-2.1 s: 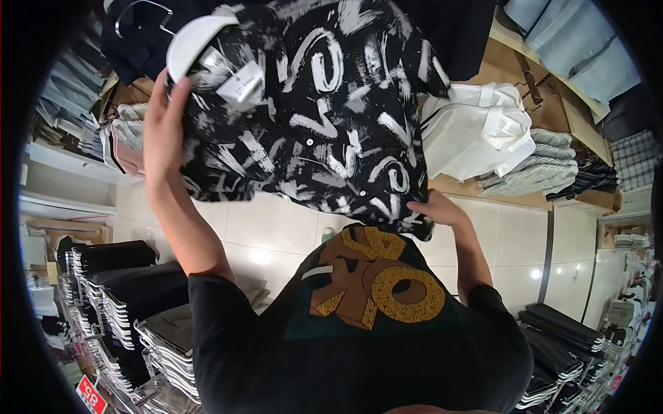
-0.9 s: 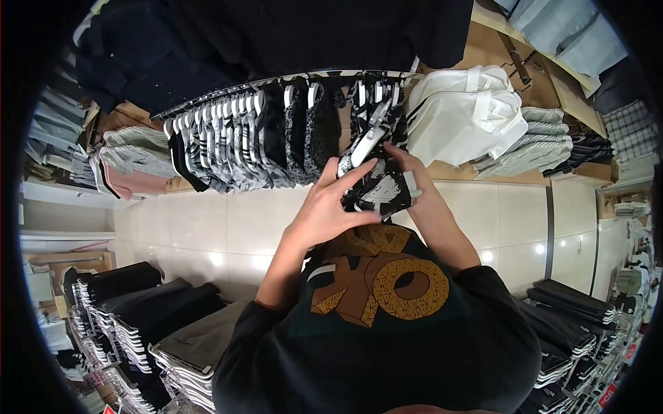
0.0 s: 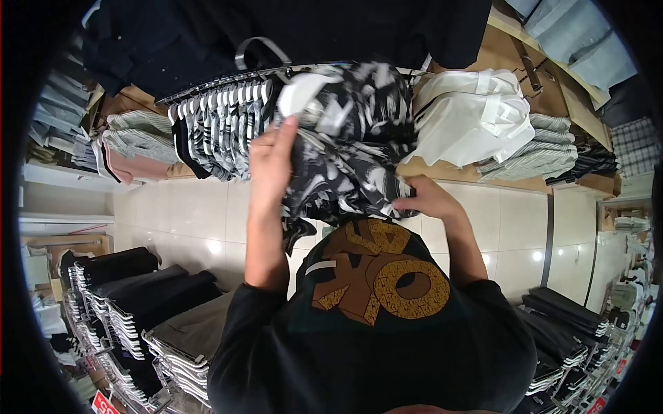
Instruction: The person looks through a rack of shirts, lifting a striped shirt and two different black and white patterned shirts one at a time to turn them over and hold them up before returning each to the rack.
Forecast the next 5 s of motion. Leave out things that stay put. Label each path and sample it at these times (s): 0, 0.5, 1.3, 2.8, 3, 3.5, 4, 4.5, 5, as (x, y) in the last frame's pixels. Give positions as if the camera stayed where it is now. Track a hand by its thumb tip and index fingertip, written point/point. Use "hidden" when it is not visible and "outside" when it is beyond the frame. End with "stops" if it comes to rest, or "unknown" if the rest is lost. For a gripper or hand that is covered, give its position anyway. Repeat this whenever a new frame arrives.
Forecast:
black shirt with white brushstroke letters: (347, 150) (351, 150) (374, 182) (347, 114) (347, 113) stops
black shirt with white brushstroke letters: (368, 99) (368, 99) (368, 99) (368, 99) (359, 99) (362, 100) (426, 100) (496, 181) (485, 197)
left hand: (292, 119)/(298, 152) (357, 170)/(347, 134) (351, 210)/(361, 200) (346, 100)/(338, 100) (345, 101)/(336, 99) (350, 122)/(336, 104) (406, 103)/(403, 83) (445, 140)/(422, 129) (352, 101)/(338, 78)
right hand: (395, 199)/(395, 190) (375, 169)/(367, 155) (432, 191)/(432, 165) (362, 116)/(371, 107) (370, 113)/(380, 104) (371, 109)/(379, 107) (455, 130)/(459, 125) (449, 190)/(454, 169) (483, 155)/(512, 131)

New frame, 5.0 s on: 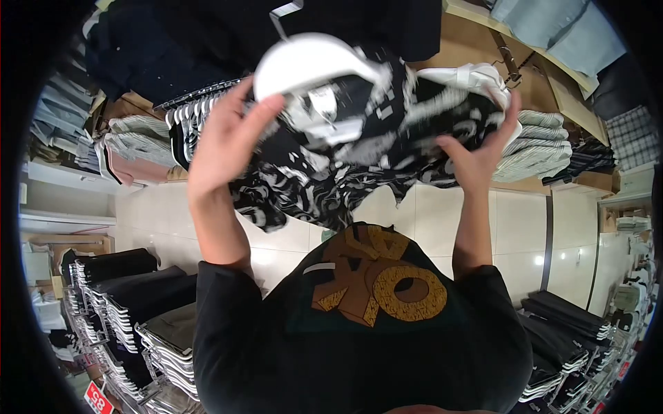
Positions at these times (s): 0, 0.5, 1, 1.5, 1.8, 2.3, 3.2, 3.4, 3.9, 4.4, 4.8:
black shirt with white brushstroke letters: (347, 150) (298, 129) (342, 144) (321, 152) (320, 159) (305, 170) (315, 171) (320, 170) (319, 169) (309, 170) (315, 171)
left hand: (279, 95)/(278, 78) (220, 117)/(216, 86) (358, 187)/(346, 160) (332, 148)/(342, 153) (329, 144)/(341, 153) (316, 146)/(325, 162) (340, 172)/(336, 172) (340, 169)/(339, 172) (319, 158)/(319, 168) (316, 162)/(315, 171) (312, 162)/(311, 174)
right hand: (430, 137)/(464, 111) (414, 171)/(406, 163) (384, 118)/(370, 113) (360, 155)/(365, 141) (358, 172)/(363, 165) (347, 186)/(361, 177) (355, 166)/(357, 160) (354, 164)/(357, 157) (363, 185)/(362, 182) (350, 201)/(350, 196) (352, 174)/(356, 169)

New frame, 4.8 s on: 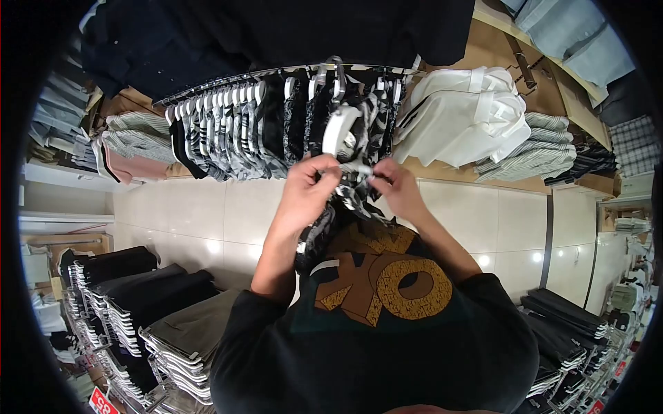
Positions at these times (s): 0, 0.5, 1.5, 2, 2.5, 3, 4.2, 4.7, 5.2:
black shirt with white brushstroke letters: (350, 184) (367, 189) (403, 194) (387, 175) (367, 121) (361, 105) (378, 99) stops
black shirt with white brushstroke letters: (378, 112) (378, 112) (378, 112) (378, 112) (378, 112) (380, 115) (446, 153) (441, 169) (371, 118)
left hand: (337, 169)/(335, 181) (359, 162)/(357, 150) (379, 243)/(385, 246) (381, 142)/(387, 141) (360, 97)/(359, 93) (360, 114)/(356, 97) (443, 115)/(423, 107) (444, 153)/(418, 143) (270, 55)/(272, 46)
right hand: (372, 179)/(376, 174) (358, 158)/(363, 149) (443, 193)/(440, 163) (400, 166)/(403, 161) (361, 99)/(371, 103) (372, 111)/(387, 103) (450, 154)/(457, 127) (513, 145)/(527, 129) (442, 196)/(439, 179)

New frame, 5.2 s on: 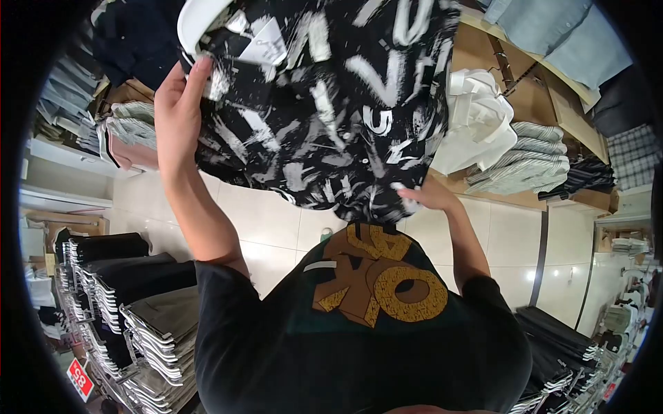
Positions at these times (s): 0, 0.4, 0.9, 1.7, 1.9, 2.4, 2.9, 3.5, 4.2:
black shirt with white brushstroke letters: (326, 114) (379, 175) (381, 163) (367, 163) (363, 167) (359, 175) (345, 154) (355, 162) (373, 197)
left hand: (210, 60)/(219, 52) (344, 184)/(356, 142) (357, 172)/(355, 169) (342, 159)/(335, 175) (325, 155)/(327, 170) (353, 188)/(347, 159) (293, 157)/(302, 147) (333, 147)/(333, 146) (335, 206)/(340, 195)
right hand: (402, 195)/(403, 178) (409, 129)/(390, 130) (413, 128)/(397, 121) (379, 198)/(383, 149) (391, 174)/(391, 161) (358, 181)/(361, 171) (384, 162)/(374, 163) (363, 174)/(369, 161) (411, 203)/(417, 188)

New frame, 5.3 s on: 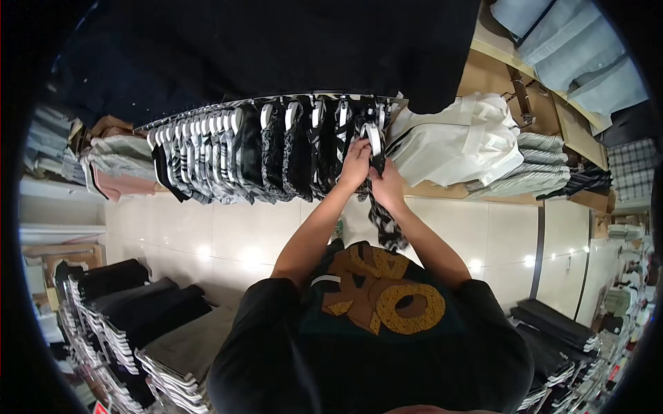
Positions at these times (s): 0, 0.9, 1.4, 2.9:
black shirt with white brushstroke letters: (378, 181) (364, 138) (364, 138) hidden
black and white paisley shirt: (383, 122) (381, 140) (436, 205) (408, 228)
left hand: (369, 147)/(369, 142) (363, 155)/(352, 151) (413, 171)/(412, 141) (222, 189)/(235, 145)
right hand: (372, 167)/(379, 161) (376, 138)/(387, 135) (460, 197)/(464, 192) (455, 264)/(455, 237)

